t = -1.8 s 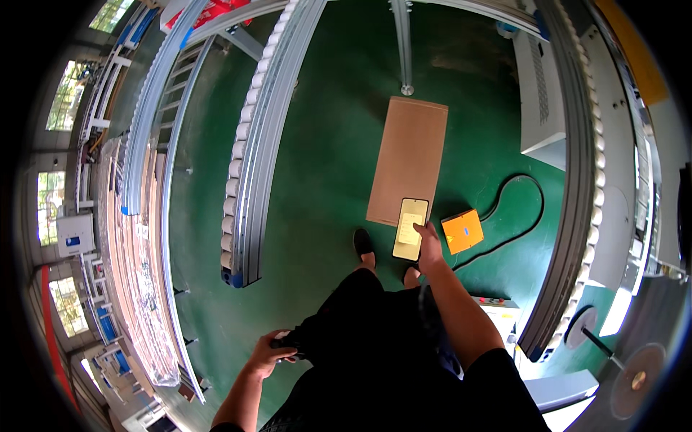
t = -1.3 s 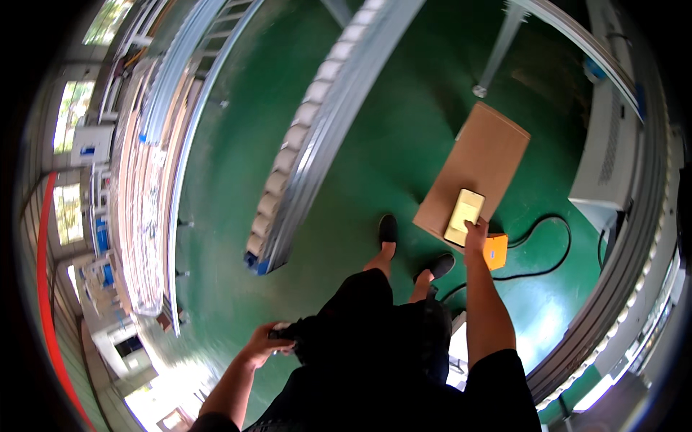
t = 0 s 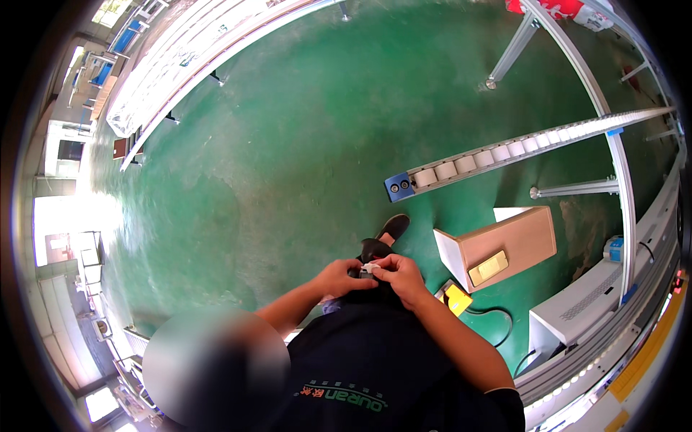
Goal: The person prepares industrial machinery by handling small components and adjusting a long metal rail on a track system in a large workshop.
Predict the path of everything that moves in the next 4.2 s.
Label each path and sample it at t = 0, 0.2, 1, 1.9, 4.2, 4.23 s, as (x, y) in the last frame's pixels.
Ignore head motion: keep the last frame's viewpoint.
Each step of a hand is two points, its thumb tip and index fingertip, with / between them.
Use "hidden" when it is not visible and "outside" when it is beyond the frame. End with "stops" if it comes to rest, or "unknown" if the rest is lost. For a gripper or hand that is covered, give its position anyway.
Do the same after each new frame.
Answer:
black rounded earbud case: (360, 271) (352, 263) (352, 249) (353, 234) (561, 325) (536, 295)
left hand: (373, 284)/(364, 274) (360, 274)/(357, 264) (360, 248)/(358, 249) (360, 229)/(357, 230) (527, 302)/(538, 279) (532, 306)/(542, 281)
right hand: (372, 269)/(371, 266) (373, 263)/(373, 260) (398, 278)/(397, 278) (384, 254)/(389, 256) (574, 396)/(583, 384) (576, 384)/(579, 375)

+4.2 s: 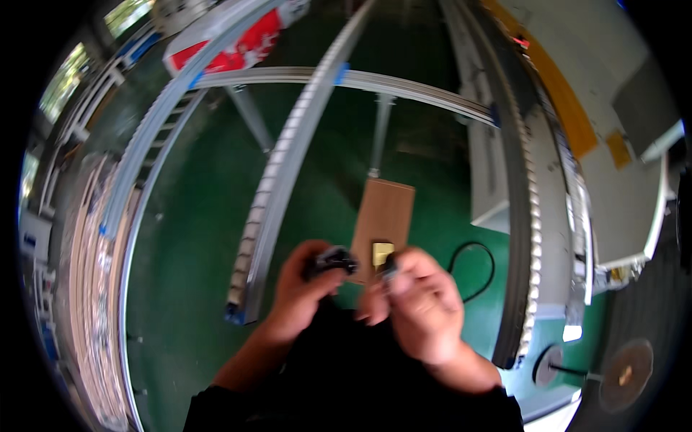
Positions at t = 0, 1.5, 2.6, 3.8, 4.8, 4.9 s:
black rounded earbud case: (331, 262) (333, 258) (310, 274) (340, 275) (352, 260) (352, 260)
left hand: (334, 273)/(327, 249) (354, 265)/(335, 244) (313, 277)/(317, 257) (333, 263)/(347, 258) (349, 257)/(345, 254) (348, 254)/(344, 253)
right hand: (383, 282)/(370, 277) (358, 257)/(365, 242) (402, 350)/(403, 351) (410, 358)/(405, 349) (356, 271)/(355, 268) (354, 272)/(354, 269)

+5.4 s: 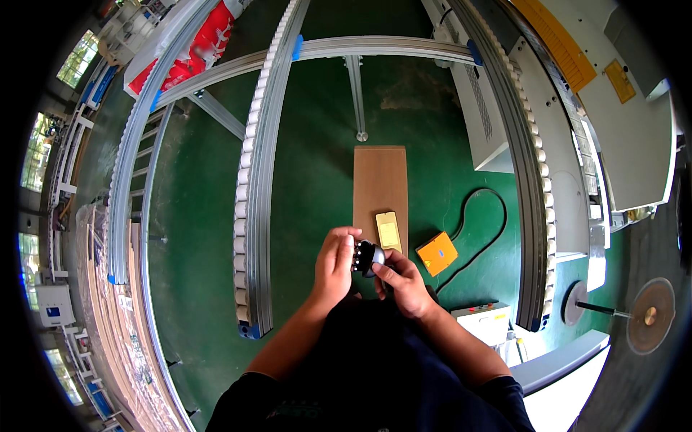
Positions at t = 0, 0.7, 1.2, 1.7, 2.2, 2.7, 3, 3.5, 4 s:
black rounded earbud case: (371, 259) (389, 210) (384, 180) stops
small black and silver earbud: (356, 251) (326, 283) (318, 316) (318, 317) (321, 319) (324, 321) (329, 312) (361, 300) (267, 225)
small black and silver earbud: (355, 264) (326, 293) (318, 325) (318, 325) (320, 327) (324, 330) (328, 322) (368, 293) (402, 271)
left hand: (349, 239)/(360, 238) (315, 272)/(336, 281) (306, 309)/(325, 318) (307, 307)/(326, 320) (310, 308)/(328, 321) (314, 311)/(332, 324) (318, 301)/(335, 315) (360, 277)/(367, 282) (235, 197)/(268, 224)
right hand: (374, 268)/(374, 263) (390, 215)/(397, 215) (387, 185)/(396, 185) (393, 191)/(398, 185) (403, 219)/(410, 212) (397, 244)/(404, 234) (408, 246)/(412, 239) (362, 282)/(358, 276) (410, 269)/(407, 263)

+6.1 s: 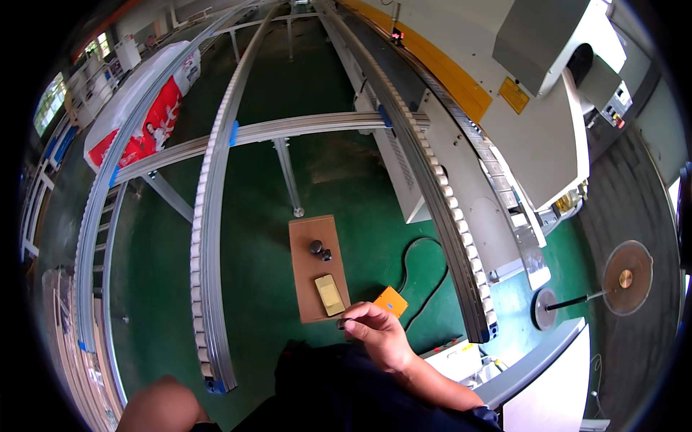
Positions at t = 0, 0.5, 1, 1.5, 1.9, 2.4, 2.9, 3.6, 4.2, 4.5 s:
small black and silver earbud: (342, 323) (361, 314) (418, 298) hidden hidden hidden hidden hidden hidden hidden
right hand: (350, 324)/(348, 320) (366, 313)/(360, 307) (422, 293)/(419, 286) (405, 339)/(407, 317) (405, 347)/(409, 328) (410, 334)/(417, 316) (405, 302)/(413, 283) (390, 289)/(399, 267) (376, 335)/(390, 317) (374, 379)/(391, 365)

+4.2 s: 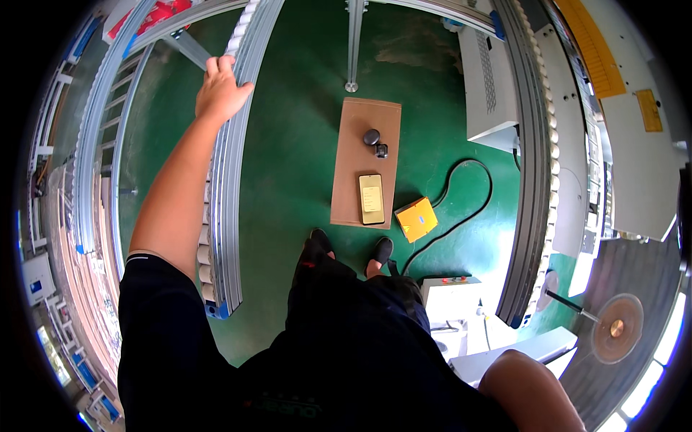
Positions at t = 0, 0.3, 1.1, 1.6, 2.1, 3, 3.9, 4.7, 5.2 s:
left hand: (246, 84)/(230, 61) (242, 99)/(229, 65) (234, 122)/(219, 87) (235, 121)/(220, 86) unknown
right hand: outside outside outside (381, 340)/(392, 338) (399, 306)/(404, 309) (374, 221)/(386, 208) (376, 219)/(387, 211) (373, 208)/(386, 208) (368, 220)/(390, 201)

